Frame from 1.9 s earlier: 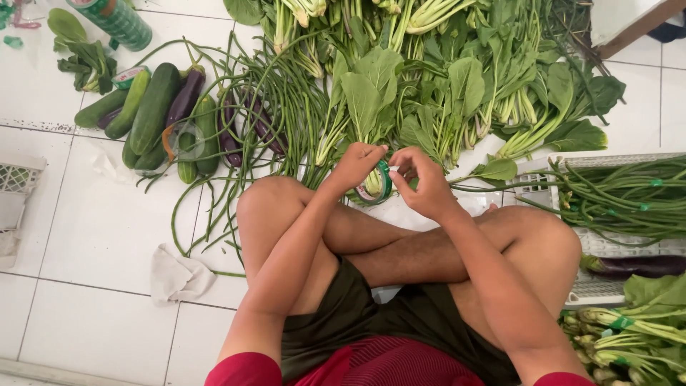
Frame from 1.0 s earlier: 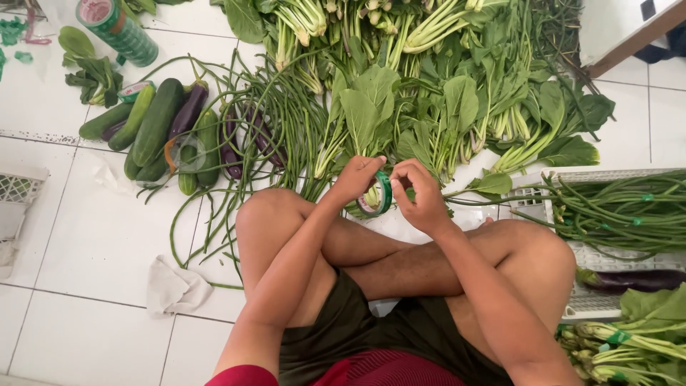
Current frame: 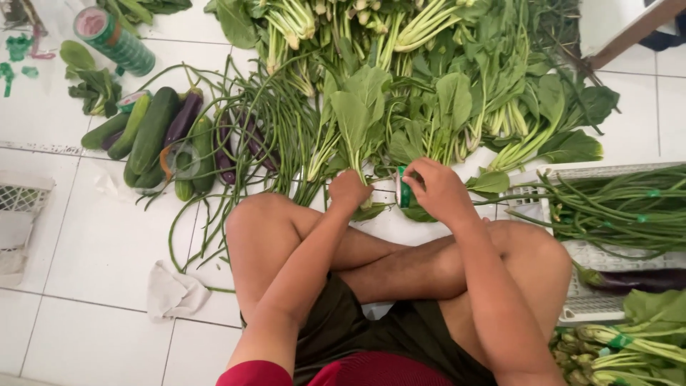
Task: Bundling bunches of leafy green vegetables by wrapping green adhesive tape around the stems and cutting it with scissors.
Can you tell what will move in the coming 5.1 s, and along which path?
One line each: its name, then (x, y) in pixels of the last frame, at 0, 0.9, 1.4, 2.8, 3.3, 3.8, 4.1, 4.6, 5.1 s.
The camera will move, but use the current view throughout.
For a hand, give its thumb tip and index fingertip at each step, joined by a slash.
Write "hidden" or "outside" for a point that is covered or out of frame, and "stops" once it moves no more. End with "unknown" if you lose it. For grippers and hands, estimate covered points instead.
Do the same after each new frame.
green adhesive tape roll: (403, 187) (392, 205) (395, 207) (404, 208) (403, 185) (412, 183) (409, 187) (411, 173) (407, 175)
bunch of broad-leaved greens: (358, 124) (431, 130) (425, 131) (426, 149) (431, 140) (439, 137) (440, 136) (406, 107) (397, 104)
left hand: (372, 187)/(353, 187) (382, 183)/(382, 168) (380, 181)/(378, 162) (398, 197)/(387, 174) (390, 186)/(392, 169) (389, 182)/(394, 168) (390, 180)/(396, 172) (372, 158)/(381, 155) (378, 156)/(380, 155)
right hand: (409, 179)/(409, 180) (392, 182)/(389, 182) (392, 187)/(383, 183) (394, 186)/(388, 183) (395, 181)/(389, 177) (395, 183)/(413, 180) (396, 171)/(414, 181) (399, 173)/(407, 170) (393, 174)/(401, 167)

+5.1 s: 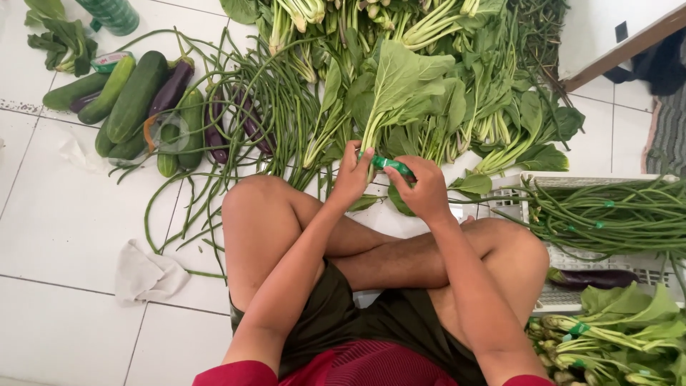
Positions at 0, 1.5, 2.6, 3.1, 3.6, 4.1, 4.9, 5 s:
green adhesive tape roll: (399, 169) (402, 169) (377, 167) (374, 168) (376, 172) stops
bunch of broad-leaved greens: (398, 99) (387, 95) (400, 93) (452, 119) (425, 103) (408, 103) (427, 98) (425, 98)
left hand: (369, 148)/(370, 148) (369, 147)/(378, 152) (380, 157)/(381, 155) (391, 165)/(388, 157) (395, 173)/(392, 165) (388, 171)/(381, 162) (388, 165)/(378, 170) (389, 166)/(379, 171)
right hand: (386, 168)/(394, 162) (389, 166)/(396, 160) (382, 176)/(391, 173) (380, 177)/(396, 180) (386, 176)/(399, 176) (390, 173)/(394, 168) (398, 169)/(406, 173) (397, 170)/(405, 172)

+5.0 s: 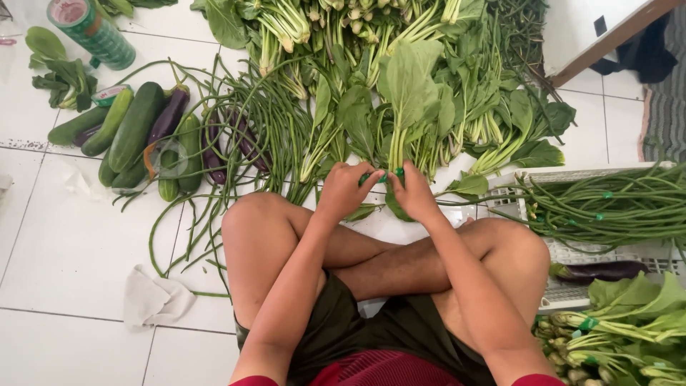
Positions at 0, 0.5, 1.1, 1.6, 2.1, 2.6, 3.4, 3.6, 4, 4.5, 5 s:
green adhesive tape roll: (371, 178) (376, 181) (384, 182) (381, 186) (394, 183) (398, 174) (385, 157) (364, 140) (361, 140) (356, 137) (354, 133)
bunch of broad-leaved greens: (409, 103) (384, 119) (367, 113) (329, 105) (337, 104) (348, 101) (344, 117) (333, 119) stops
left hand: (379, 173)/(370, 179) (385, 183)/(383, 180) (374, 159)/(374, 166) (373, 160)/(374, 152) (373, 163)/(373, 151) (376, 166)/(374, 150) (360, 166)/(357, 153) (344, 161)/(340, 149) (340, 157)/(337, 148) (336, 154)/(333, 146) (339, 157)/(340, 147)
right hand: (389, 175)/(398, 177) (386, 190)/(395, 155) (393, 168)/(392, 171) (386, 168)/(384, 169) (402, 167)/(393, 165) (406, 154)/(397, 162) (394, 157)/(392, 153) (393, 171)/(390, 165) (370, 222)/(371, 207) (417, 193)/(419, 188) (422, 200)/(422, 207)

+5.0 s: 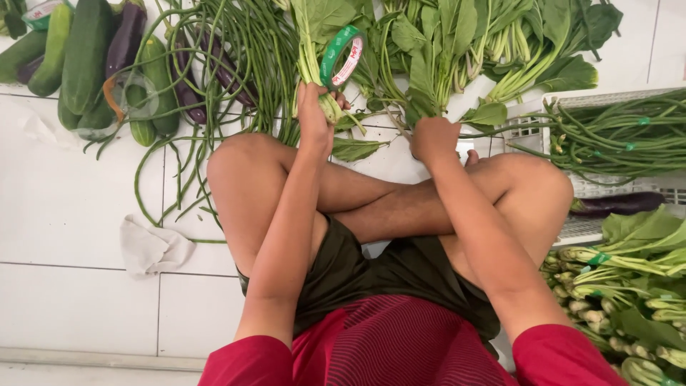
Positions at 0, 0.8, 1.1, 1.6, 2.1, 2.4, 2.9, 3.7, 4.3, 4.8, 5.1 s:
green adhesive tape roll: (342, 57) (382, 86) (366, 75) (353, 61) (371, 74) (375, 82) (384, 87) (374, 128) (374, 128) hidden hidden
bunch of broad-leaved greens: (314, 41) (332, 46) (320, 41) (318, 38) (320, 32) (321, 33) (332, 36) (323, 40) (325, 42) (349, 42) (347, 43)
scissors with blue and black handles: (403, 130) (400, 130) (394, 132) (391, 141) (377, 139) (377, 139) (374, 135) (383, 125) (384, 121) hidden hidden
left hand: (326, 89)/(326, 76) (352, 104)/(352, 92) (341, 98)/(339, 84) (339, 96)/(336, 79) (338, 96)/(325, 74) (337, 95)/(321, 74) (342, 108)/(331, 84) (337, 98)/(339, 85) (332, 93)/(340, 93) (356, 112)/(353, 93) (360, 103)/(347, 82)
right hand: (425, 134)/(425, 142) (407, 140)/(413, 143) (405, 144)/(407, 135) (400, 156)/(393, 141) (383, 151)/(381, 146) (382, 152)/(379, 147) (379, 147)/(373, 135) (381, 134)/(381, 118) (386, 129)/(389, 126) (373, 119)/(375, 114) (370, 121)/(376, 116)

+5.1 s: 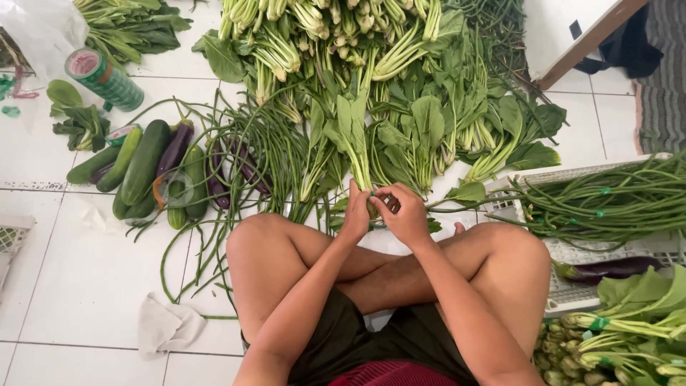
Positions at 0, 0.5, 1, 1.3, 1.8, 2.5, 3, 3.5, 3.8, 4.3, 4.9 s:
bunch of broad-leaved greens: (354, 143) (351, 142) (346, 137) (346, 138) (347, 140) (347, 138) (353, 136) (362, 135) (374, 139) (395, 150) (487, 180)
left hand: (366, 186)/(356, 170) (368, 190)/(367, 178) (369, 193)/(349, 174) (368, 196)/(358, 174) (372, 197)/(351, 176) (371, 199)/(356, 173) (370, 202)/(358, 175) (370, 195)/(361, 170) (374, 201)/(370, 174) (392, 219)/(395, 189) (443, 280)/(445, 257)
right hand: (373, 198)/(377, 194) (378, 194)/(377, 196) (379, 193)/(378, 196) (378, 189)/(375, 191) (379, 188)/(376, 192) (377, 192)/(376, 195) (376, 192)/(375, 196) (372, 197)/(387, 196) (373, 199)/(383, 196) (401, 179)/(385, 180) (457, 227)/(460, 216)

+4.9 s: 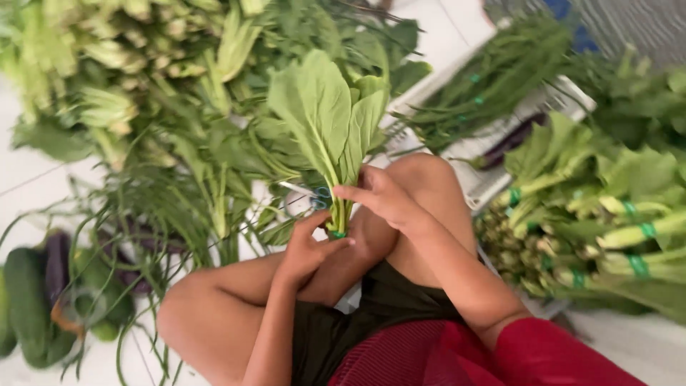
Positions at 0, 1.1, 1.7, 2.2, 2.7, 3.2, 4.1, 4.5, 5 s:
green adhesive tape roll: (299, 200) (299, 200) (299, 200) (299, 200) (298, 211) (300, 218) (256, 232) hidden hidden
bunch of broad-leaved greens: (332, 134) outside hidden hidden hidden hidden hidden hidden hidden
scissors with blue and black handles: (311, 194) (311, 194) (311, 194) (311, 194) (281, 212) (264, 218) (133, 314) stops
small leafy green plant with thin stems: hidden hidden hidden (263, 148) (263, 148) (263, 148) (257, 160) (253, 154) (248, 156)
left hand: (352, 244)/(342, 223) outside (555, 181)/(568, 146) (307, 216)/(287, 208) (292, 216)/(275, 208) (284, 218)/(273, 210) (245, 228)/(234, 229) (240, 210)/(236, 207) (239, 192)/(239, 194)
right hand: (333, 192)/(335, 178) outside (590, 147)/(618, 121) (347, 185)/(351, 169) (313, 214)/(312, 186) (318, 191)/(321, 183) (282, 193)/(285, 181) (265, 186)/(265, 175) (270, 175)/(264, 173)

